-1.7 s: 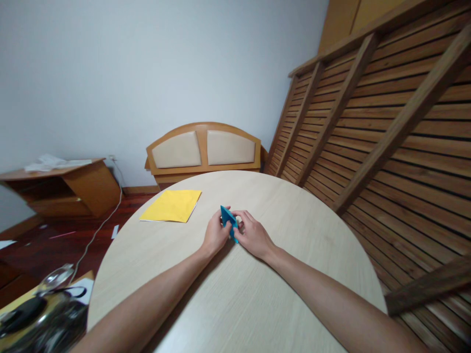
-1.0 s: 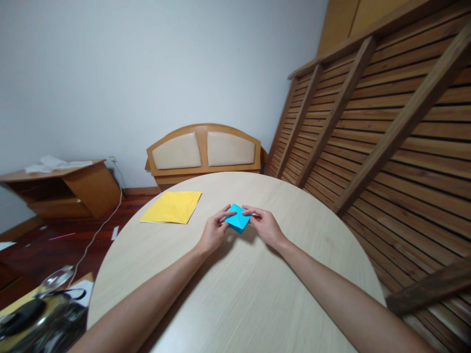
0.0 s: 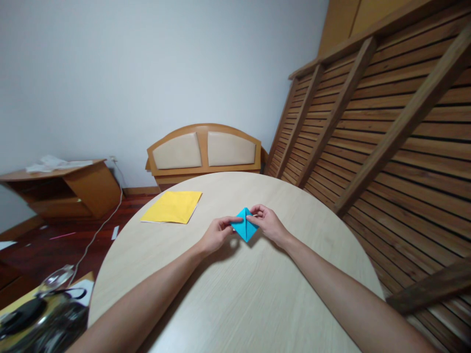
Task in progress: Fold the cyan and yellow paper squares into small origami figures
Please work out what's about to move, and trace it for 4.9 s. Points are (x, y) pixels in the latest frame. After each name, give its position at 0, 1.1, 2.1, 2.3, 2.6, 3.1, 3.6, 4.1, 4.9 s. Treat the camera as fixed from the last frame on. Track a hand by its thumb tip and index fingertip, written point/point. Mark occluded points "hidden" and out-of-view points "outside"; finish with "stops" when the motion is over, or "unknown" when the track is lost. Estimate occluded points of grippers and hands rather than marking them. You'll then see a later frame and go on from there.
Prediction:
cyan folded paper: (245, 225) (245, 235) (249, 231) (249, 233) (248, 235) (241, 236) stops
left hand: (240, 226)/(243, 222) (242, 225)/(244, 226) (244, 227)/(243, 230) (246, 229)/(243, 232) (242, 232)/(242, 231) (233, 232)/(233, 228) (235, 235)/(244, 227) (239, 242)/(244, 233) (239, 242)/(245, 232)
right hand: (245, 218)/(250, 213) (241, 223)/(241, 222) (245, 215)/(246, 216) (244, 216)/(245, 217) (243, 222)/(243, 222) (242, 233)/(237, 229) (242, 245)/(237, 224) (243, 240)/(238, 230) (246, 253)/(241, 236)

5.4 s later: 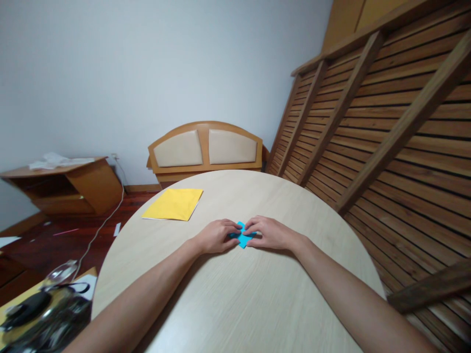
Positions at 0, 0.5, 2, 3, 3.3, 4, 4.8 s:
left hand: (239, 242)/(243, 237) (235, 241)/(238, 241) (232, 231)/(232, 231) (232, 234)/(241, 233) (236, 238)/(244, 234) (235, 244)/(244, 233) (235, 244)/(242, 232)
right hand: (246, 244)/(245, 243) (249, 242)/(250, 241) (252, 228)/(244, 224) (249, 236)/(244, 237) (252, 237)/(248, 238) (255, 234)/(249, 233) (253, 231)/(246, 229)

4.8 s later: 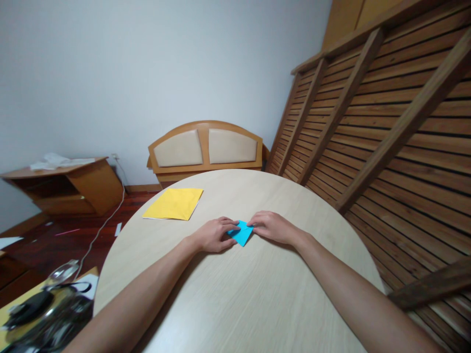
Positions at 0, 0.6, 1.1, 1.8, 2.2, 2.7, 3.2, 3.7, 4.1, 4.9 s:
cyan folded paper: (241, 232) (241, 228) (241, 222) (241, 220) (242, 220) (242, 224) (242, 225) (242, 228) (241, 225) (244, 234)
left hand: (236, 243)/(243, 231) (234, 236)/(240, 229) (229, 222)/(234, 220) (232, 220)/(237, 217) (233, 217)/(236, 218) (235, 223)/(237, 223) (235, 222)/(232, 221) (233, 223)/(237, 222) (234, 219)/(237, 221) (235, 232)/(236, 232)
right hand: (253, 230)/(246, 228) (252, 226)/(248, 227) (253, 221)/(249, 222) (250, 219)/(247, 215) (249, 219)/(246, 214) (249, 220)/(245, 217) (248, 221)/(247, 219) (251, 222)/(245, 221) (249, 222)/(242, 220) (246, 232)/(249, 236)

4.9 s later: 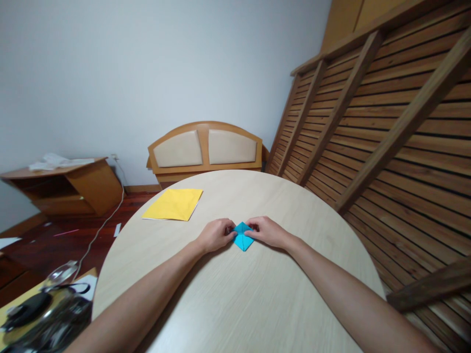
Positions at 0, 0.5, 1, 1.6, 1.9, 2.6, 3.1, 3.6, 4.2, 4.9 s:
left hand: (235, 233)/(235, 233) (239, 237)/(238, 232) (236, 239)/(244, 235) (240, 242)/(242, 240) (244, 251)/(246, 238) (240, 237)/(241, 239) (240, 238)/(243, 238) (239, 231)/(242, 233) (239, 233)/(245, 231) (239, 235)/(244, 229)
right hand: (245, 233)/(249, 237) (248, 235)/(241, 226) (252, 230)/(248, 231) (260, 234)/(249, 234) (253, 242)/(252, 246) (252, 235)/(247, 234) (254, 234)/(248, 234) (250, 228)/(244, 222) (250, 230)/(244, 231) (247, 232)/(240, 231)

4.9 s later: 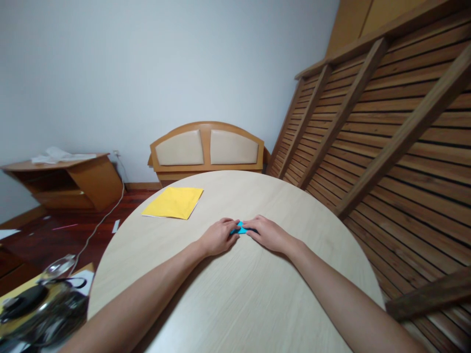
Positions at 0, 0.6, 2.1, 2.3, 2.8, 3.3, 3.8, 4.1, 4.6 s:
cyan folded paper: (241, 228) (241, 228) (243, 228) (243, 227) (241, 222) (240, 221) (239, 218) (241, 222) (244, 224)
left hand: (238, 236)/(243, 230) (238, 231)/(244, 227) (238, 225)/(242, 221) (238, 226)/(243, 220) (238, 222)/(244, 219) (240, 221)/(241, 221) (239, 219)/(232, 220) (244, 228)/(240, 229) (246, 231)/(242, 232)
right hand: (247, 233)/(240, 232) (245, 230)/(240, 231) (245, 222)/(239, 220) (246, 220)/(240, 219) (246, 223)/(240, 217) (241, 221)/(241, 214) (241, 220)/(241, 215) (242, 219)/(242, 213) (243, 218)/(243, 221)

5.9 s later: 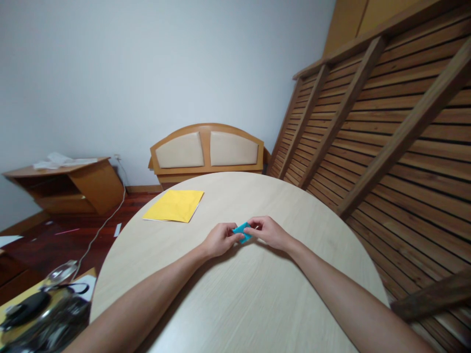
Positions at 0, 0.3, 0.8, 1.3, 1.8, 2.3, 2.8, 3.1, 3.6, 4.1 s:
left hand: (245, 235)/(238, 241) (246, 234)/(238, 246) (246, 234)/(240, 244) (244, 228)/(243, 232) stops

